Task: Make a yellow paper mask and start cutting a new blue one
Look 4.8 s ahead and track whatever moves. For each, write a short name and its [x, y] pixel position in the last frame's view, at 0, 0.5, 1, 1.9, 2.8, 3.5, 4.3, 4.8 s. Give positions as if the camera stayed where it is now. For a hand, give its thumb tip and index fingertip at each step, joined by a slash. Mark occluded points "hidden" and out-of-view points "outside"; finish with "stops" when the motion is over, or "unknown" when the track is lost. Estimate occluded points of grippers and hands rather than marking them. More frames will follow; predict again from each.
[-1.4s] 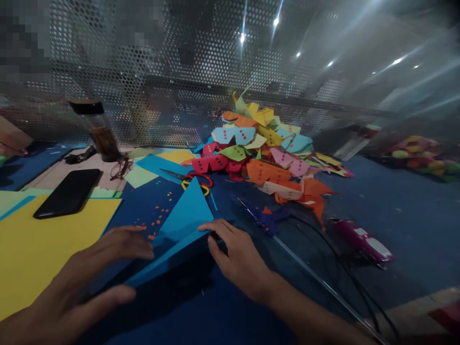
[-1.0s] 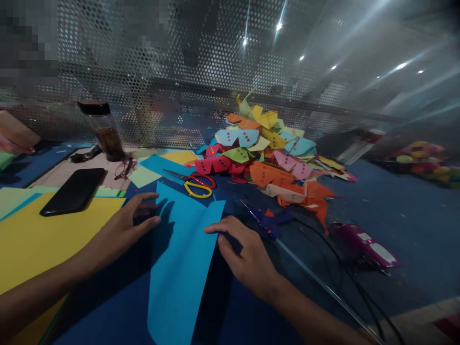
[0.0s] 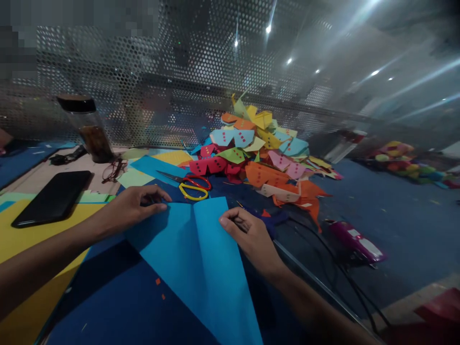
blue paper sheet folded into a triangle: [175, 244] [170, 262] [173, 263] [176, 267] [174, 269] [176, 273] [170, 258] [170, 259]
left hand: [168, 205]/[169, 203] [180, 232]/[188, 226] [182, 236]/[188, 231] [181, 241]/[190, 232] [181, 242]/[190, 231] [182, 248]/[192, 232] [186, 254]/[194, 234] [185, 256]/[194, 236]
right hand: [221, 219]/[221, 223] [216, 226]/[211, 226] [217, 221]/[213, 222] [216, 220]/[213, 221] [218, 225]/[212, 225] [215, 226]/[209, 226] [217, 224]/[211, 225] [217, 231]/[209, 230]

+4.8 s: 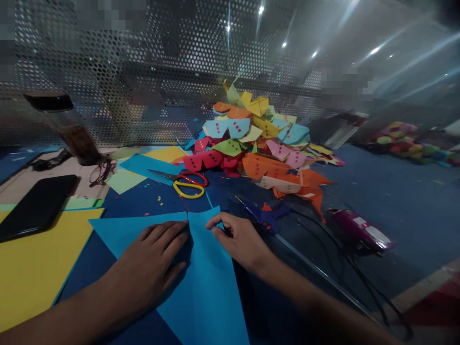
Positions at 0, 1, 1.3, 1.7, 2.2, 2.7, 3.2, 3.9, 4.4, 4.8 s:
blue paper sheet folded into a triangle: [165, 264] [162, 260] [162, 260] [161, 254] [161, 248] [160, 249] [159, 246] [158, 243] stops
left hand: [182, 260]/[191, 237] [185, 267]/[192, 240] [185, 268]/[191, 241] [187, 271]/[192, 242] [188, 273]/[192, 245] [189, 276]/[193, 246] [190, 281]/[195, 251] [190, 281]/[194, 252] [189, 282]/[194, 252] [187, 287]/[195, 261]
right hand: [215, 230]/[206, 230] [215, 236]/[208, 236] [216, 238]/[207, 238] [217, 233]/[208, 233] [215, 234]/[208, 234] [217, 233]/[209, 233] [217, 241]/[208, 239] [220, 248]/[212, 244] stops

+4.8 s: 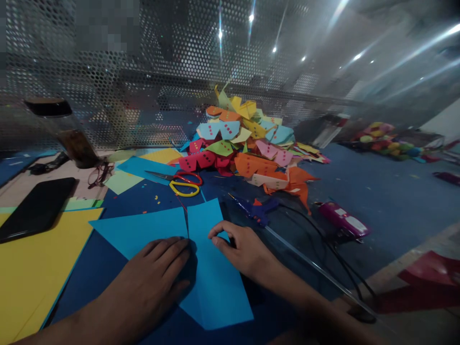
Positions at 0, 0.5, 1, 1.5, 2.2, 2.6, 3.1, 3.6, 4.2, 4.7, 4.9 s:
left hand: [184, 276]/[192, 252] [185, 277]/[192, 254] [188, 276]/[193, 255] [188, 279]/[195, 260] [187, 280]/[194, 260] [186, 286]/[195, 263] [184, 290]/[197, 262] [183, 290]/[195, 264] [186, 292]/[196, 270] [184, 293]/[195, 279] [185, 295]/[196, 284]
right hand: [214, 240]/[209, 239] [216, 244]/[209, 243] [216, 244]/[209, 243] [215, 245]/[209, 244] [221, 251]/[211, 251] [219, 249]/[211, 249] [219, 255]/[211, 254] [222, 257]/[212, 256] [223, 261]/[213, 261] [224, 261]/[215, 260] [221, 265]/[215, 263]

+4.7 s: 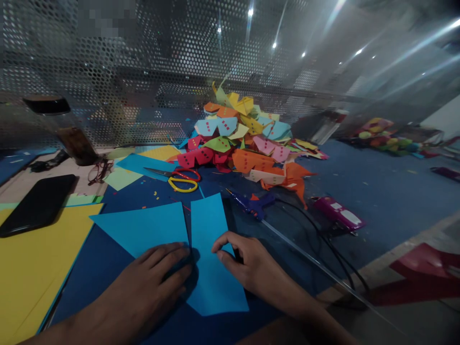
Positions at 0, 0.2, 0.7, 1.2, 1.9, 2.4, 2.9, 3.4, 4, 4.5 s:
left hand: [183, 282]/[194, 269] [184, 284]/[195, 274] [182, 283]/[194, 273] [180, 286]/[196, 281] [178, 291]/[197, 287] [179, 298]/[198, 292] [178, 307]/[201, 303] [180, 309]/[201, 304] [180, 313]/[202, 308] [179, 313]/[202, 307]
right hand: [222, 252]/[213, 252] [219, 255]/[213, 254] [223, 258]/[211, 256] [221, 263]/[212, 258] [223, 263]/[214, 265] [226, 272]/[214, 271] [227, 272]/[215, 272] [226, 285]/[215, 287] [225, 295]/[213, 291] [228, 292]/[215, 295]

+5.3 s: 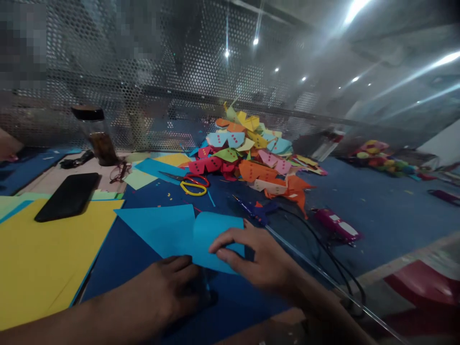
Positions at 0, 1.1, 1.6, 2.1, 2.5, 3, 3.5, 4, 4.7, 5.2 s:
blue paper sheet folded into a triangle: [167, 233] [171, 229] [170, 228] [167, 227] [175, 239] [178, 236] [173, 199] [177, 243] [178, 255] [181, 261]
blue rectangular paper strip: [217, 240] [162, 166] [166, 162] stops
left hand: [195, 304]/[212, 300] [206, 301]/[202, 285] [201, 307]/[210, 294] [184, 278]/[200, 275] [151, 228]/[152, 205] [146, 216]/[149, 204] [141, 207]/[138, 200] [133, 227]/[148, 226] [148, 233]/[160, 230] [163, 243]/[174, 234]
right hand: [218, 250]/[210, 255] [148, 153]/[150, 153] [157, 180]/[155, 182] [186, 230]/[189, 208] [185, 234]/[185, 212] [194, 225]/[186, 205] [200, 208]/[207, 214] [196, 258]/[184, 229] [196, 228]/[191, 225] [192, 223]/[192, 224]

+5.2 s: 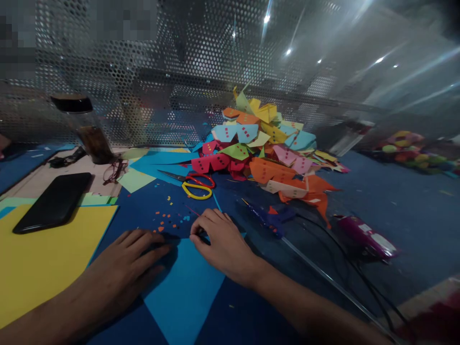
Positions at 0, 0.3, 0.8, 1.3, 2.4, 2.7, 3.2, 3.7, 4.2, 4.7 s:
left hand: [159, 261]/[173, 248] [170, 262]/[183, 244] stops
right hand: [194, 235]/[195, 236] [190, 235]/[194, 233] [200, 234]/[195, 232] [211, 235]/[202, 231] [227, 230]/[213, 227] [230, 230]/[217, 227] [235, 231]/[221, 228] [244, 231]/[224, 227] [251, 232]/[227, 227] [229, 230]/[218, 230]

